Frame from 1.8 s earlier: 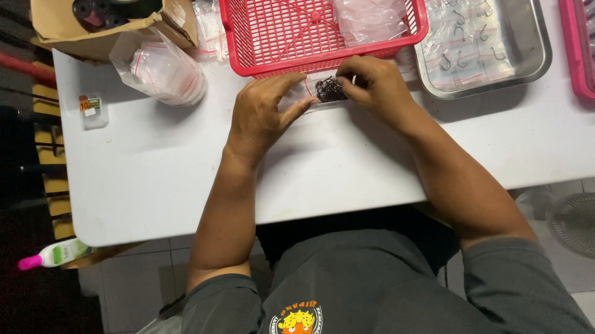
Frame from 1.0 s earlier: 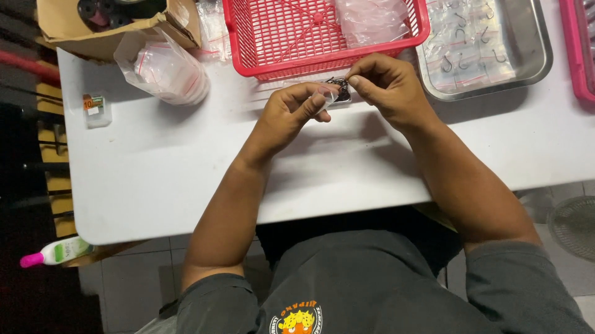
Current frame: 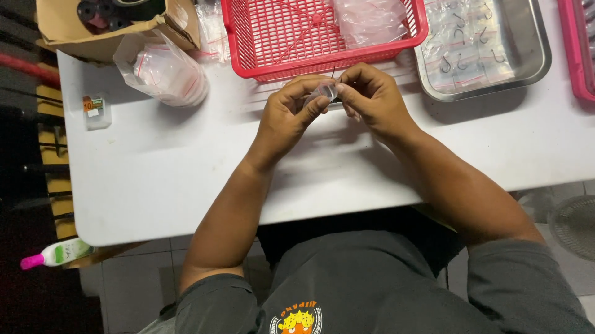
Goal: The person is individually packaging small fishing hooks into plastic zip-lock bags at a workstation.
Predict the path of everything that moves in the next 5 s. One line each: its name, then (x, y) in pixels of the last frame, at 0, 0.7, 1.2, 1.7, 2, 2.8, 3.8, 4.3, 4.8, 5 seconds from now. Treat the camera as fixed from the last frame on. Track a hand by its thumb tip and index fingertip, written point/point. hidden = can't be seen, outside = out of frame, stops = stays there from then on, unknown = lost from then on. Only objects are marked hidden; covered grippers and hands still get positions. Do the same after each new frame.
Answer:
small clear zip-lock bag: (324, 93) (318, 95) (319, 97) (324, 99) (331, 104) (329, 102) (334, 85) stops
small black fishing hook: (334, 77) (363, 73) (350, 88) (349, 95) (342, 102) hidden hidden hidden (328, 91) (332, 91)
left hand: (329, 98)/(331, 82) (335, 111)/(324, 80) (336, 111)/(324, 82) (340, 116)/(328, 86) (346, 120)/(338, 91) (342, 114)/(335, 87) (329, 102)/(327, 93) (320, 92)/(324, 95) (329, 100)/(325, 104) (327, 96)/(326, 103)
right hand: (335, 86)/(336, 84) (371, 67)/(373, 67) (359, 81)/(359, 82) (352, 96)/(355, 97) (343, 107)/(346, 107) (340, 104)/(338, 106) (345, 92)/(337, 84) (347, 89)/(337, 84) (344, 90)/(339, 88) (343, 90)/(343, 89)

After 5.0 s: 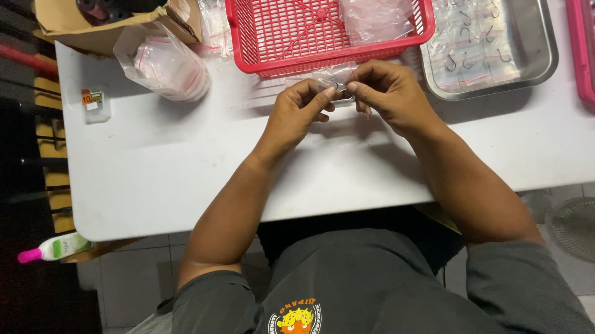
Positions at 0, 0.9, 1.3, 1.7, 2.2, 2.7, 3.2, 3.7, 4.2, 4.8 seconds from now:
left hand: (332, 93)/(331, 99) (331, 92)/(333, 93) (325, 88)/(334, 85) (327, 90)/(336, 81) (325, 90)/(336, 85) (326, 89)/(336, 91) (332, 88)/(338, 81) (337, 95)/(337, 91) (329, 91)/(332, 86) (328, 91)/(333, 87)

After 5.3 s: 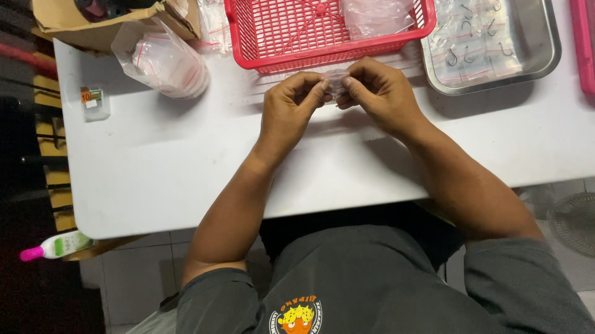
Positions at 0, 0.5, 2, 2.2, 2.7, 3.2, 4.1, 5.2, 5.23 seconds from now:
right hand: (343, 82)/(343, 83) (343, 84)/(343, 80) (345, 84)/(347, 85) (343, 85)/(345, 85) (348, 82)/(351, 84) (350, 78)/(356, 75) (340, 88)/(340, 80) (350, 88)/(352, 85) (351, 89)/(352, 87)

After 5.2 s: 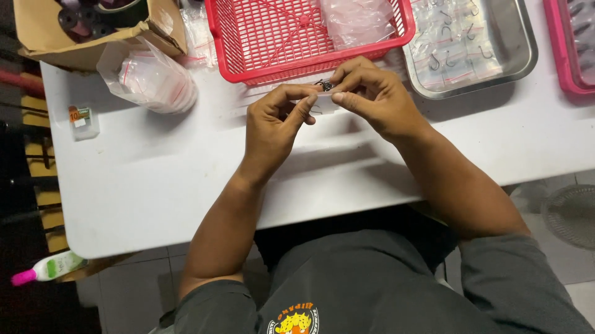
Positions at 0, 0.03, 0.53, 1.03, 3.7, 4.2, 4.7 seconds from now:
small clear zip-lock bag: (324, 104) (324, 104) (333, 118) (379, 130) hidden hidden hidden
small black fishing hook: (316, 110) (317, 110) (345, 121) (373, 132) hidden hidden hidden
left hand: (314, 99)/(317, 97) (314, 101)/(317, 98) (337, 119)/(338, 101) (348, 134)/(350, 125) (351, 130)/(350, 126) stops
right hand: (335, 99)/(337, 97) (336, 100)/(337, 98) (347, 119)/(349, 118) (402, 124)/(392, 118) outside outside outside

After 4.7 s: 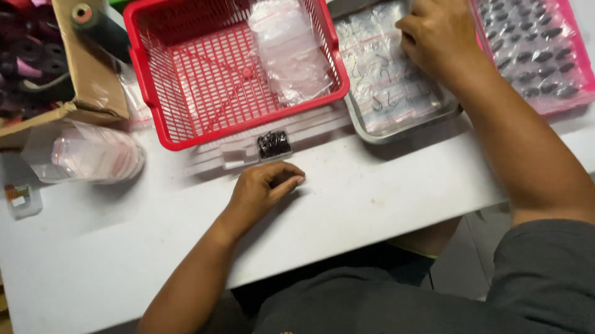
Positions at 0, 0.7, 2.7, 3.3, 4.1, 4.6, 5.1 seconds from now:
left hand: (302, 180)/(301, 175) (303, 181)/(302, 177) outside/(221, 325) (296, 211)/(281, 215) (327, 198)/(309, 200) (322, 203)/(302, 207) (293, 212)/(278, 219)
right hand: (407, 32)/(400, 23) (352, 65)/(340, 43) outside/(391, 328) (264, 316)/(282, 287) (257, 297)/(277, 277) (263, 295)/(281, 274) (264, 293)/(283, 273)

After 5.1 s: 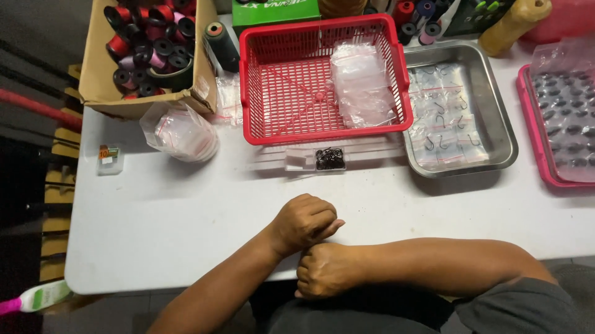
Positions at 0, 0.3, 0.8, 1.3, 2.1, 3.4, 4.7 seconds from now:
small clear zip-lock bag: hidden hidden hidden hidden hidden (176, 128) (166, 107)
left hand: (343, 220)/(326, 224) (298, 227)/(288, 230) (155, 135)/(146, 130) (168, 134)/(157, 128) (175, 131)/(168, 123) (184, 128)/(180, 122) (166, 106)/(156, 95)
right hand: (293, 295)/(314, 281) (292, 291)/(313, 278) (289, 289)/(312, 278) (288, 288)/(311, 277) stops

